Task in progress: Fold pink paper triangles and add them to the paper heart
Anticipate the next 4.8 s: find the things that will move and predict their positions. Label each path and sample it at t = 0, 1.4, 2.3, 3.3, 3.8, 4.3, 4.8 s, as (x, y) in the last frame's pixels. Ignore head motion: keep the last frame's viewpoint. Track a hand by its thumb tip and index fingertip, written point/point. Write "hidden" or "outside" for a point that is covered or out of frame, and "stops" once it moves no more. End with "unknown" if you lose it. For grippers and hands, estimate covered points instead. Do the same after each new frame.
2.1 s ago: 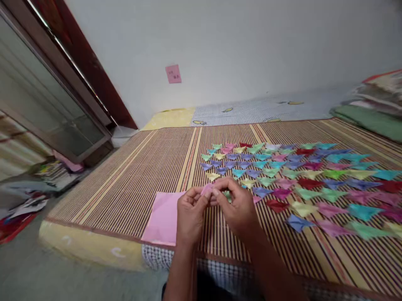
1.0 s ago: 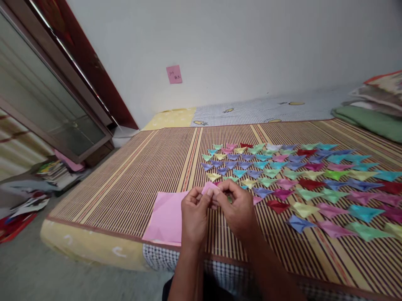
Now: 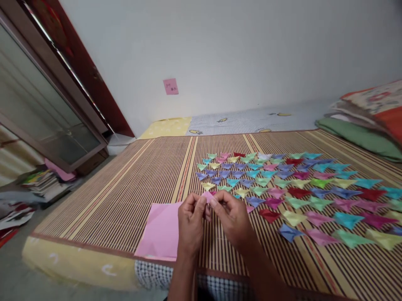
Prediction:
small pink origami triangle: (208, 196) (220, 204) (222, 198) (225, 203) (223, 205) stops
left hand: (206, 195)/(206, 210) (223, 199)/(222, 205) (219, 198)/(220, 198) (223, 199)/(223, 199) (222, 199)/(223, 202) (216, 199)/(219, 202) (217, 201)/(219, 201)
right hand: (210, 198)/(212, 210) (223, 197)/(220, 200) (234, 193)/(233, 198) (229, 198)/(226, 202) (226, 198)/(226, 206) (225, 201)/(226, 209) (224, 201)/(227, 209)

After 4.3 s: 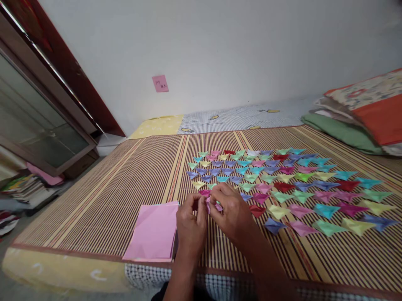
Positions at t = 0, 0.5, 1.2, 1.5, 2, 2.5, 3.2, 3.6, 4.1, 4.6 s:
small pink origami triangle: (210, 205) (209, 206) (210, 207) (211, 209) (210, 209) (208, 209) (209, 211) (207, 218) (202, 199) (205, 194)
left hand: (203, 199)/(207, 202) (205, 201)/(207, 201) (208, 202)/(206, 205) (210, 205)/(210, 209) (207, 201)/(207, 207) (204, 202)/(204, 205) (208, 204)/(206, 204) (205, 200)/(212, 201) (200, 195)/(203, 186) (208, 198)/(205, 184)
right hand: (213, 200)/(213, 208) (212, 201)/(214, 208) (214, 202)/(213, 208) (213, 202)/(215, 209) (212, 200)/(213, 207) (210, 203)/(211, 211) (212, 203)/(212, 211) (213, 210)/(210, 220) (214, 198)/(211, 200) (211, 200)/(209, 204)

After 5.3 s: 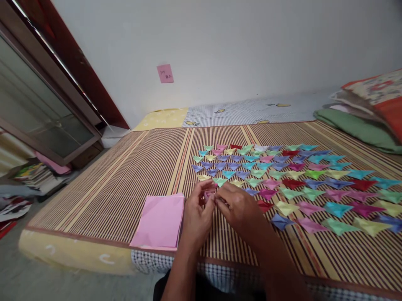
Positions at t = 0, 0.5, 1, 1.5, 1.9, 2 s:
small pink origami triangle: (209, 196) (212, 202) (216, 197) (216, 197) (204, 192) (192, 191)
left hand: (215, 194)/(214, 182) (213, 204)/(217, 204) (212, 197)/(216, 201) (213, 197)/(219, 199) (200, 193)/(204, 195) (191, 190)/(195, 192)
right hand: (217, 195)/(217, 204) (218, 199)/(219, 206) (228, 188)/(228, 194) (223, 195)/(224, 198) (223, 190)/(226, 195) (227, 186)/(230, 191)

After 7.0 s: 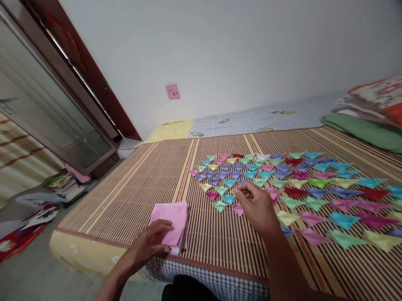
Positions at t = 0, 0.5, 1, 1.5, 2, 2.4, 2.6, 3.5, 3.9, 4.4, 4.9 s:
light pink paper sheet: (170, 222) (170, 221) (169, 222) (170, 219) (170, 216) (169, 176) (200, 161) (199, 190) (198, 191) (206, 186) (205, 187)
left hand: (171, 250)/(174, 231) (169, 244)/(174, 231) (172, 245)/(173, 233) (173, 237)/(163, 240) (165, 221)/(158, 231) (156, 176)/(154, 178) (191, 180)/(193, 178) (195, 187)/(195, 185) (191, 184)/(191, 187) (191, 186)/(189, 193) (193, 188)/(192, 195)
right hand: (234, 188)/(236, 195) (234, 189)/(236, 196) (224, 192)/(224, 199) (189, 229)/(187, 235) (184, 246)/(178, 243) (185, 216)/(184, 223) (234, 177)/(213, 179) (210, 185)/(209, 190) (212, 188)/(214, 195) (221, 182)/(226, 193) (224, 185)/(226, 192)

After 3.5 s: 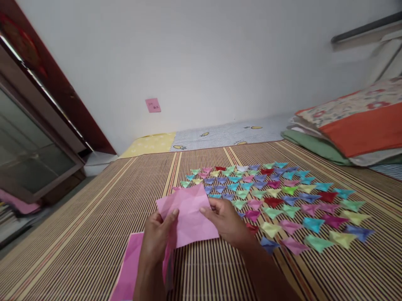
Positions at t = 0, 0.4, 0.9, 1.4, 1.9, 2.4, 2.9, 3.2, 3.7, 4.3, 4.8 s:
light pink paper sheet: (188, 216) (188, 217) (197, 210) (197, 210) (191, 198) (198, 205) (194, 206) (192, 207) (186, 206) (189, 200) (183, 198)
left hand: (182, 210)/(182, 206) (179, 207)/(178, 209) (178, 209)/(176, 218) (181, 212)/(179, 220) (173, 206)/(171, 214) (179, 209)/(176, 211) (187, 205)/(184, 208) (196, 208)/(195, 216) (184, 207)/(183, 209) (196, 208)/(196, 205) (187, 206)/(183, 208)
right hand: (199, 206)/(198, 212) (202, 209)/(204, 217) (210, 202)/(215, 213) (213, 205)/(215, 211) (211, 205)/(213, 211) (211, 203)/(215, 194) (213, 200)/(217, 202) (210, 201)/(215, 203) (207, 214)/(196, 206) (204, 206)/(208, 212) (210, 205)/(212, 202)

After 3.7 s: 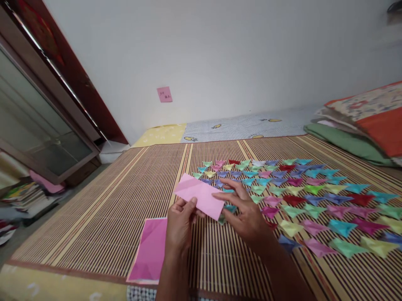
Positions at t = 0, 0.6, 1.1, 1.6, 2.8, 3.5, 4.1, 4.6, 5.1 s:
light pink paper sheet: (200, 196) (203, 191) (198, 188) (226, 205) (212, 193) (216, 203) (223, 211) (219, 207) (215, 211)
left hand: (199, 197)/(197, 199) (211, 199)/(210, 196) (202, 196)/(197, 198) (209, 199)/(215, 196) (212, 199)/(211, 205) (209, 199)/(209, 211) (215, 206)/(214, 218) (213, 198)/(213, 194) (215, 208)/(212, 192)
right hand: (222, 206)/(212, 197) (220, 198)/(223, 204) (226, 197)/(227, 194) (223, 204)/(222, 203) (223, 198)/(224, 205) (230, 193)/(224, 191) (227, 203)/(228, 204) (219, 202)/(221, 210) (219, 204)/(213, 209)

